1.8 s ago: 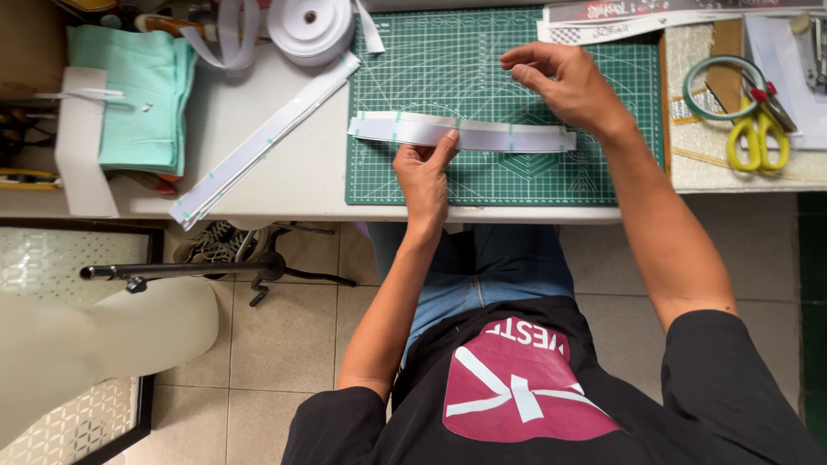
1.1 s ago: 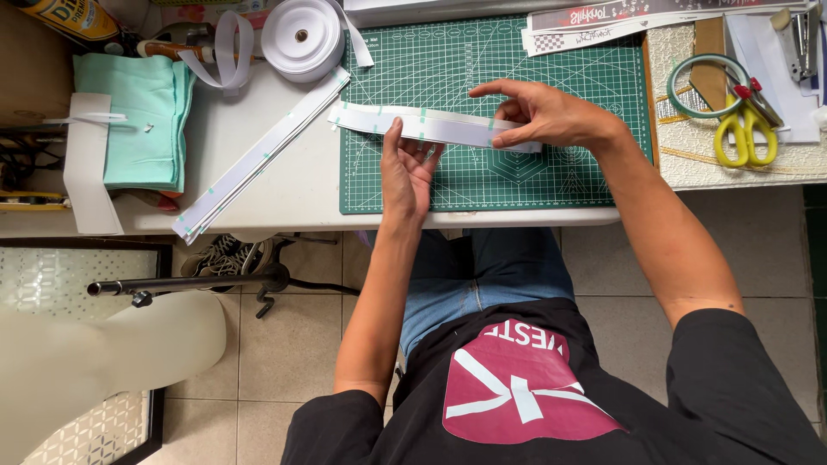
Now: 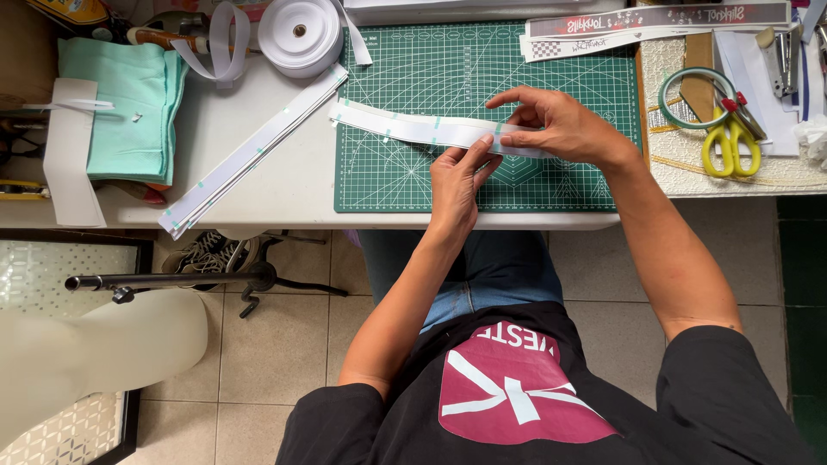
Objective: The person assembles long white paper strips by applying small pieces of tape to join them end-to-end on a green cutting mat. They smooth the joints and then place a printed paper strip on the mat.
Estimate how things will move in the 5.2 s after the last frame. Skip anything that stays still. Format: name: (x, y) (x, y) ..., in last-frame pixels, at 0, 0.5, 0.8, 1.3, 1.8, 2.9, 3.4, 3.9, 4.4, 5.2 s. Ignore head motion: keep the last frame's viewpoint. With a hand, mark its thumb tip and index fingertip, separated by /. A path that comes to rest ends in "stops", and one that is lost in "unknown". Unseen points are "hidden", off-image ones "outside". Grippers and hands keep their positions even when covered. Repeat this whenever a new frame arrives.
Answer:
right hand: (504, 140)/(492, 107) (502, 131)/(500, 106) (500, 134)/(497, 116) (500, 130)/(497, 119) (501, 124)/(498, 118) (497, 125)/(492, 103) (510, 112)/(505, 97) (506, 125)/(502, 122) stops

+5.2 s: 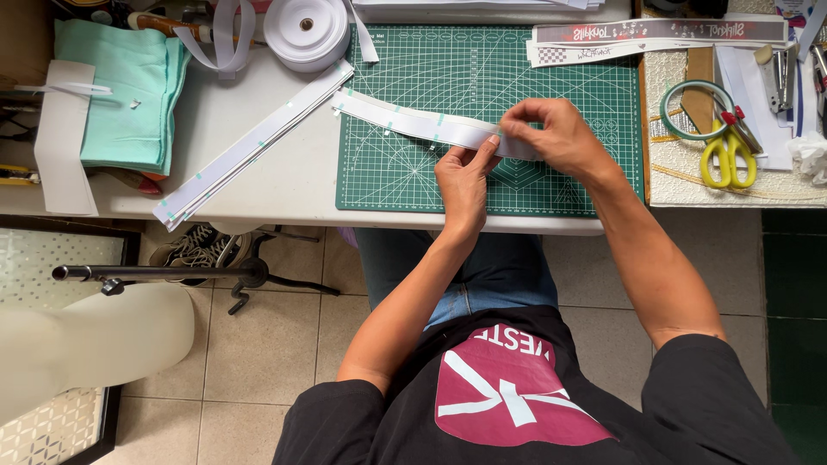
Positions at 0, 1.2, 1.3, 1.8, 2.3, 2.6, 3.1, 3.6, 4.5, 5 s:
white ribbon-and-paper strip with green tape tabs: (439, 128) (456, 128) stops
left hand: (492, 138)/(495, 137) (535, 143)/(544, 149) (538, 144)/(546, 150) (549, 142)/(554, 145) (551, 144)/(559, 147) (552, 145)/(560, 148) stops
right hand: (506, 124)/(504, 121) (567, 143)/(567, 105) (572, 139)/(574, 106) (571, 140)/(574, 125) (574, 139)/(575, 126) (577, 138)/(575, 127) (582, 130)/(574, 134) (585, 127)/(577, 133) (581, 141)/(582, 130) (575, 145)/(574, 136)

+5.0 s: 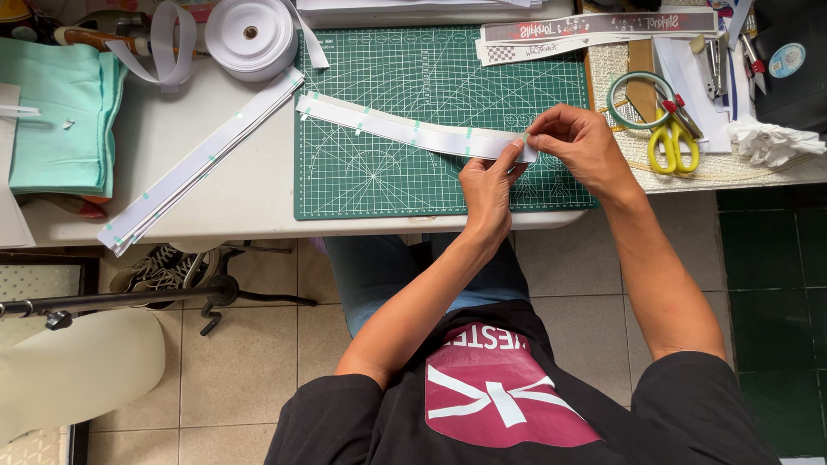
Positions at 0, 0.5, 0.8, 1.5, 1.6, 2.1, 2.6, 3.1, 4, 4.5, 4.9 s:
white ribbon-and-paper strip with green tape tabs: (417, 133) (417, 133) (416, 133) (423, 120) (424, 116) (409, 118) (408, 120) (391, 114) (404, 118) stops
left hand: (516, 143)/(517, 143) (517, 144)/(519, 142) (517, 143)/(519, 143) (521, 148)/(525, 147) (522, 145)/(529, 142) (520, 112)/(520, 104) (508, 130)/(510, 121) (498, 97)/(499, 94) (514, 107)/(513, 101) (515, 99)/(515, 96) (522, 112)/(517, 103)
right hand: (531, 140)/(529, 132) (532, 139)/(527, 130) (530, 138)/(526, 132) (535, 117)/(532, 119) (536, 111)/(535, 115) (525, 123)/(523, 126) (531, 119)/(524, 120) (546, 103)/(531, 101) (535, 111)/(527, 111) (534, 113)/(529, 112) (527, 118)/(526, 113)

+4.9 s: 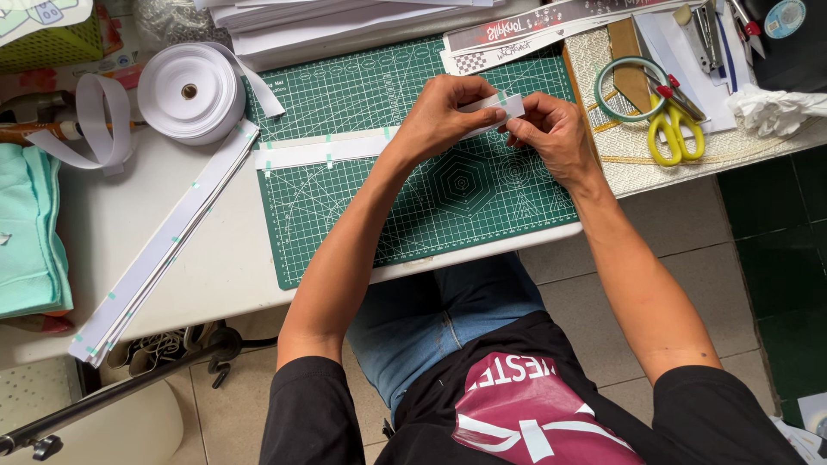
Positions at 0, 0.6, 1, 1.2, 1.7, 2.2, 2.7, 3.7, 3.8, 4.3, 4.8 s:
white ribbon-and-paper strip with green tape tabs: (384, 141) (386, 143) (381, 142) (380, 141) (380, 143) (379, 144) (376, 158) (405, 160) (404, 159) (420, 139) (430, 141)
left hand: (503, 117)/(495, 106) (502, 112)/(500, 98) (501, 108)/(499, 98) (500, 110)/(498, 97) (497, 120)/(495, 99) (494, 120)/(497, 104) (502, 105)/(493, 112) (461, 120)/(468, 116) (461, 121)/(466, 115) (469, 83)/(474, 71) (477, 88)/(483, 76)
right hand: (509, 122)/(507, 117) (511, 123)/(512, 109) (505, 129)/(526, 102) (511, 131)/(521, 113) (499, 130)/(506, 120) (499, 132)/(506, 131) (505, 126)/(513, 129) (519, 116)/(528, 116) (519, 118)/(529, 111) (547, 90)/(545, 82) (490, 107)/(485, 106)

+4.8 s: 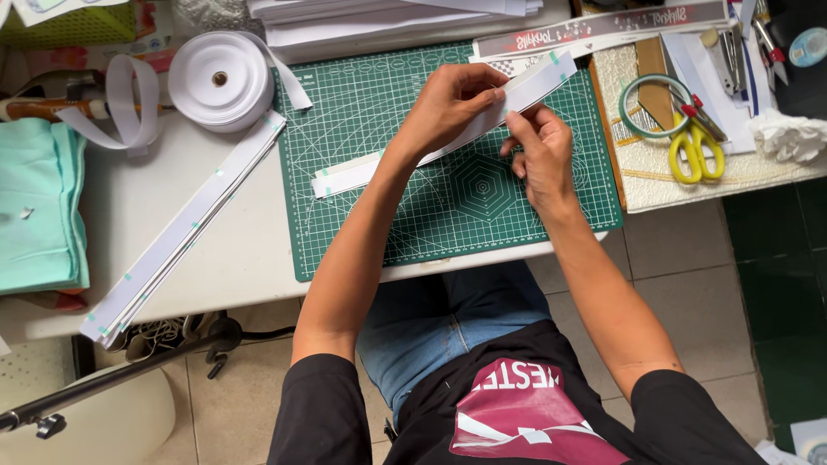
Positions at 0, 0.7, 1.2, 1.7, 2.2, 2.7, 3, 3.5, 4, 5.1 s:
white ribbon-and-paper strip with green tape tabs: (450, 145) (450, 137) (448, 142) (448, 146) (447, 147) (450, 152) (451, 163) (459, 155) (454, 146) (430, 153)
left hand: (501, 95)/(508, 84) (499, 102)/(504, 92) (500, 105)/(505, 92) (505, 114)/(510, 100) (506, 117)/(512, 101) (510, 112)/(511, 104) (515, 102)/(503, 121) (508, 116)/(509, 120) (496, 76)/(501, 78) (379, 151)/(365, 138)
right hand: (513, 115)/(507, 114) (542, 106)/(520, 115) (519, 114)/(533, 102) (511, 131)/(521, 119) (520, 128)/(520, 121) (523, 128)/(521, 124) (524, 126)/(535, 122) (536, 124)/(535, 116) (496, 140)/(488, 116) (447, 161)/(444, 155)

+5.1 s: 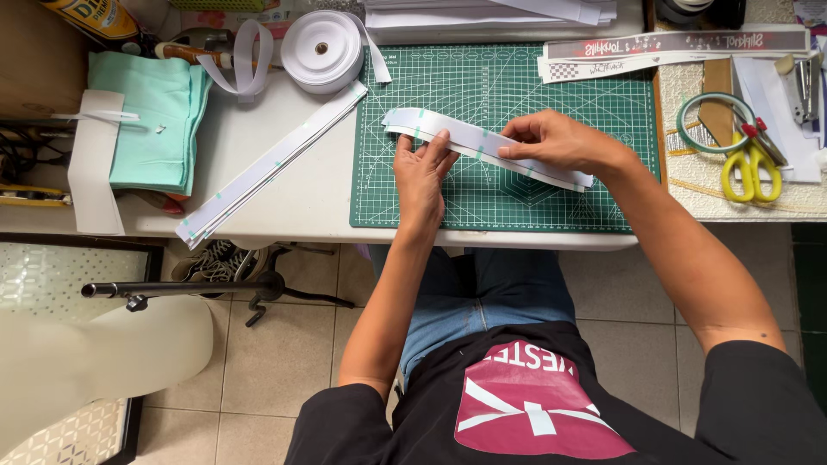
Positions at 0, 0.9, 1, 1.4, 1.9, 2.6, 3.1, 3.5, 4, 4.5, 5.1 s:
white ribbon-and-paper strip with green tape tabs: (486, 143) (480, 145) (481, 145) (480, 147) (481, 147) (483, 147) (483, 147) (483, 146) (476, 147) (473, 158) (465, 170)
left hand: (440, 133)/(429, 121) (469, 142)/(461, 136) (470, 143)/(464, 140) (473, 142)/(471, 141) (472, 142)/(471, 143) (475, 143)/(474, 143) (478, 144)/(476, 143) (477, 144)/(476, 143) (475, 146)/(477, 147) (462, 153)/(462, 151) (428, 165)/(442, 162)
right hand: (501, 152)/(498, 148) (495, 144)/(492, 136) (495, 140)/(495, 126) (491, 141)/(490, 134) (490, 137)/(483, 131) (487, 136)/(484, 131) (483, 135)/(482, 135) (484, 135)/(486, 141) (486, 138)/(487, 141) (541, 154)/(533, 121) (521, 192)/(501, 150)

